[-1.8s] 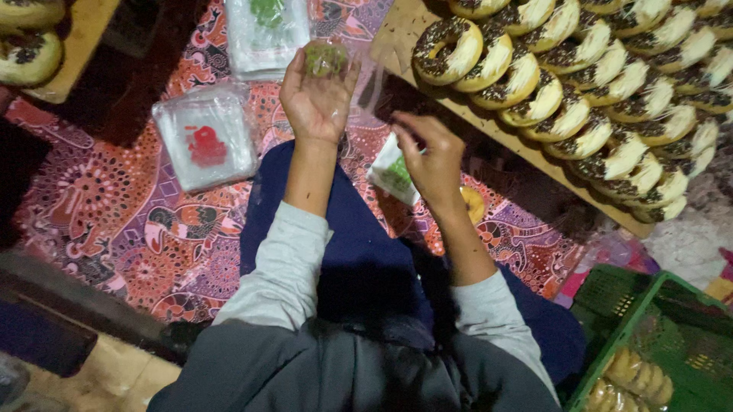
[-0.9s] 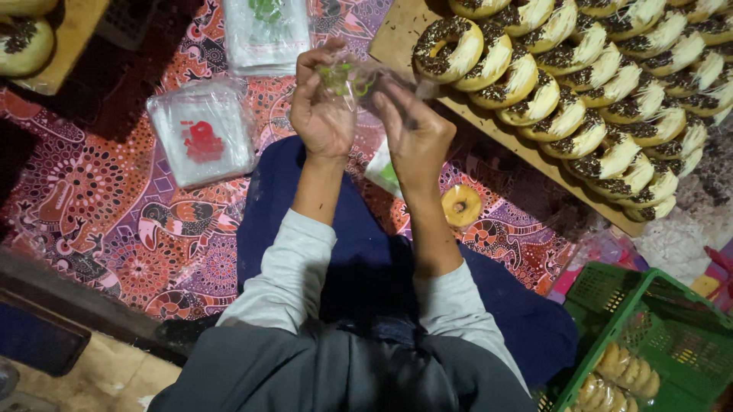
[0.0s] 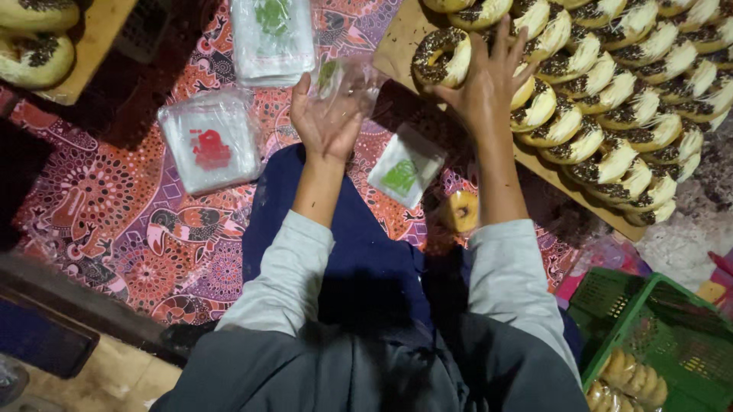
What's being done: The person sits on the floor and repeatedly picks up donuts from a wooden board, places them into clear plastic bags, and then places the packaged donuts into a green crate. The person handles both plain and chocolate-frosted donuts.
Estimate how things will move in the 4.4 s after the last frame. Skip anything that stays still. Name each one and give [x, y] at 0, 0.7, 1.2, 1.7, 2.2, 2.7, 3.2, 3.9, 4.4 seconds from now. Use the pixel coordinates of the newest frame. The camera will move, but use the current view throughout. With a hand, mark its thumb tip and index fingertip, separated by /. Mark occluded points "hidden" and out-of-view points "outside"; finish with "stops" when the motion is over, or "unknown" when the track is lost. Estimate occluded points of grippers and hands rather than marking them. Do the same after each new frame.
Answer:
chocolate and cream donut: [442, 58] [412, 104] [388, 146] [318, 234] [333, 230] [328, 232] [338, 218] [476, 218] [468, 215]
clear bag with green logo: [341, 84] [405, 92] [380, 134] [318, 222] [331, 220] [326, 229] [335, 217] [473, 218] [468, 215]
left hand: [306, 75]/[331, 64] [405, 143]/[392, 106] [400, 219]/[401, 189] [298, 207]/[301, 193] [313, 218]/[317, 209] [281, 195]/[311, 194] [312, 220]/[308, 235] [407, 167]/[412, 163] [421, 178]/[428, 174]
right hand: [433, 90]/[474, 30] [396, 139]/[449, 95] [392, 177]/[417, 122] [322, 231]/[325, 222] [392, 182]/[388, 155] [361, 211]/[338, 202] [366, 224]/[375, 232] [488, 203]/[512, 198] [449, 173]/[466, 182]

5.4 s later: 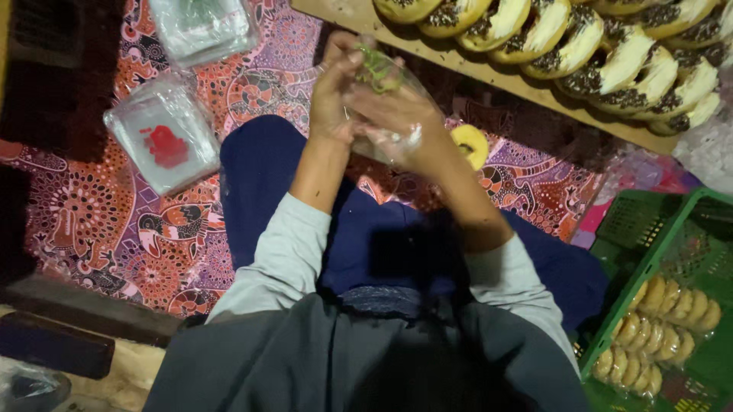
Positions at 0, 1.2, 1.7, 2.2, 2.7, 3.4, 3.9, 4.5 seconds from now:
chocolate and cream donut: [407, 7] [359, 56] [351, 87] [323, 137] [260, 241] [278, 215] [301, 231] [296, 201]
clear bag with green logo: [383, 82] [337, 50] [340, 83] [317, 137] [259, 233] [273, 214] [299, 232] [296, 203]
left hand: [356, 56]/[350, 32] [335, 78]/[372, 48] [359, 139]/[307, 93] [354, 203]/[346, 170] [243, 200]/[246, 186] [277, 211]/[279, 200] [267, 193]/[278, 189] [269, 217]/[267, 229]
right hand: [370, 132]/[358, 102] [358, 98]/[404, 43] [359, 118]/[377, 66] [347, 160]/[351, 105] [268, 226]/[261, 217] [332, 214]/[332, 164] [330, 178]/[314, 179] [347, 188]/[354, 186]

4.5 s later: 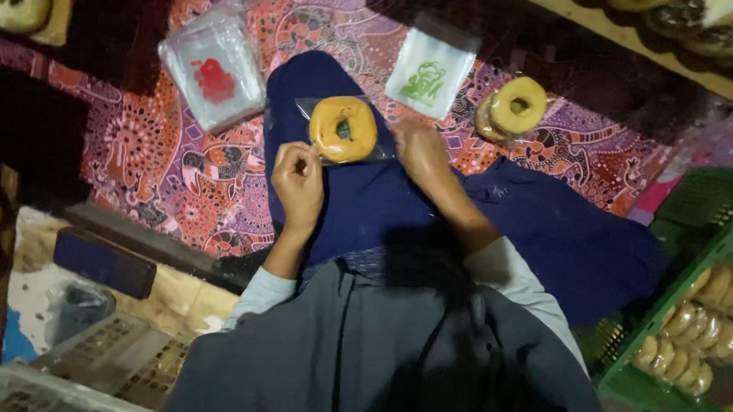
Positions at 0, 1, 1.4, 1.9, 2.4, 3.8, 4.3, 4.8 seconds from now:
wrapped golden donut: [493, 121] [532, 121] [549, 121] [665, 174] outside outside stops
chocolate and cream donut: [518, 104] [524, 113] [526, 117] [646, 169] outside outside stops
chocolate and cream donut: [342, 128] [485, 118] [511, 108] outside [725, 204] outside stops
clear bag with green logo: [518, 104] [524, 116] [527, 120] [647, 170] outside outside stops
clear bag with green logo: [342, 129] [485, 118] [511, 110] outside [725, 204] outside stops
clear bag with green logo: [431, 69] [431, 69] [431, 69] [431, 69] [431, 69] [483, 60] [518, 44] outside
left hand: [312, 148]/[310, 161] [476, 106]/[456, 100] [492, 93]/[503, 88] [699, 202]/[699, 166] [435, 69]/[423, 52] [515, 53]/[528, 2] [520, 94]/[546, 85] outside
right hand: [393, 127]/[400, 126] [522, 114]/[516, 109] [575, 135]/[584, 120] outside [722, 223]/outside [541, 89]/[557, 72] [536, 64]/[559, 17] [486, 42]/outside

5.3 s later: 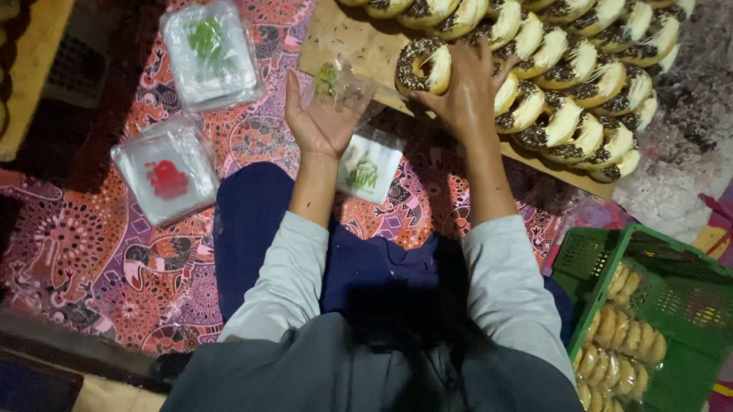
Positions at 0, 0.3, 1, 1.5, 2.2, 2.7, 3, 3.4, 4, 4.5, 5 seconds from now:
chocolate and cream donut: [424, 69] [404, 144] [406, 144] [382, 166] [290, 230] [263, 301] [280, 279] [286, 278] [279, 239] [360, 220] [430, 201]
clear bag with green logo: [338, 89] [324, 89] [401, 109] [374, 134] [295, 192] [280, 265] [296, 254] [292, 256] [283, 228] [358, 218] [429, 201]
clear bag with green logo: [369, 166] [369, 166] [369, 166] [369, 166] [369, 166] [369, 166] [369, 166] [369, 166] [369, 166] [369, 166] [383, 172]
left hand: [289, 75]/[325, 55] [276, 89]/[314, 60] [411, 214]/[369, 162] [402, 260]/[377, 230] [310, 264]/[309, 252] [247, 265]/[249, 254] [257, 274]/[261, 262] [228, 271]/[221, 241] [249, 261]/[250, 274] [339, 235]/[335, 240] [365, 162]/[371, 156]
right hand: [411, 98]/[448, 43] [392, 162]/[437, 112] [386, 172]/[437, 132] [370, 189]/[414, 149] [315, 253]/[325, 198] [259, 289]/[251, 277] [299, 226]/[286, 203] [305, 272]/[299, 240] [320, 239]/[329, 244] [374, 209]/[383, 193] [444, 186]/[439, 182]

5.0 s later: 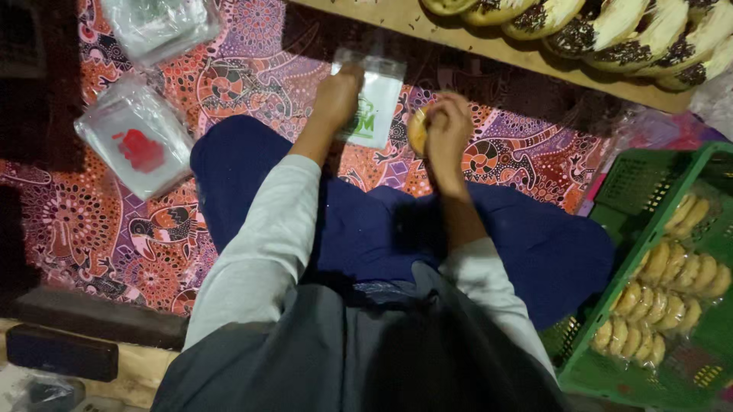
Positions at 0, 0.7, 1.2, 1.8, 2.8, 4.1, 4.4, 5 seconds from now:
chocolate and cream donut: [449, 5] [449, 5] [449, 5] [418, 67] [274, 142] [261, 187] [272, 212] [267, 183]
clear bag with green logo: [369, 101] [377, 93] [388, 62] [306, 13] [268, 135] [262, 186] [271, 205] [267, 184]
left hand: [349, 90]/[354, 82] [356, 68]/[356, 55] [353, 12]/[341, 2] outside [303, 215]/[292, 188] [236, 249]/[213, 222] [179, 202]/[220, 188] [218, 226]/[225, 237]
right hand: [440, 111]/[433, 107] [404, 106]/[398, 79] [403, 75]/[396, 66] [395, 110]/[444, 22] [290, 175]/[295, 119] [279, 225]/[273, 181] [276, 198]/[272, 202] [292, 194]/[306, 200]

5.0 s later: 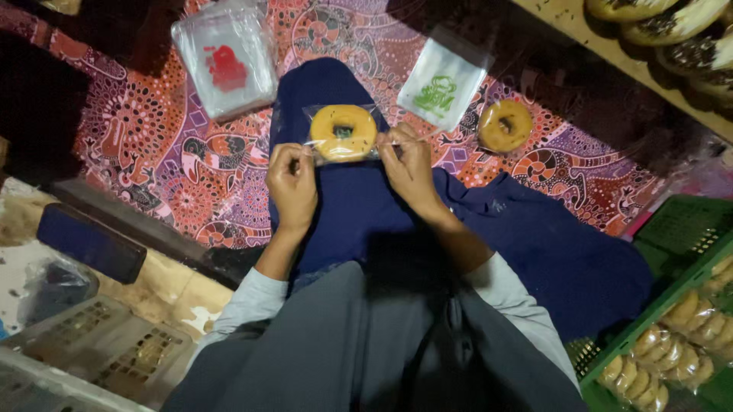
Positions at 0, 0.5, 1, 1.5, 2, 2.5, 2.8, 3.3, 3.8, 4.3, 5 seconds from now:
chocolate and cream donut: [342, 132] [492, 110] [519, 106] stops
chocolate and cream donut: hidden hidden hidden hidden hidden outside outside outside [488, 47] [451, 118] [459, 146]
clear bag with green logo: [342, 133] [491, 109] [519, 106] stops
clear bag with green logo: [443, 82] [443, 82] [452, 86] [476, 45] outside outside outside outside outside outside [503, 27]
left hand: [308, 147]/[309, 160] [448, 79]/[446, 64] [450, 74]/[457, 69] [456, 28]/outside outside outside outside outside outside outside outside
right hand: [379, 137]/[389, 148] [513, 87]/[512, 83] [498, 67]/[531, 57] [499, 62]/[511, 43] [441, 29]/outside outside outside [412, 31]/outside [467, 87]/[538, 20] [451, 151]/[476, 79] [462, 178]/[465, 114]

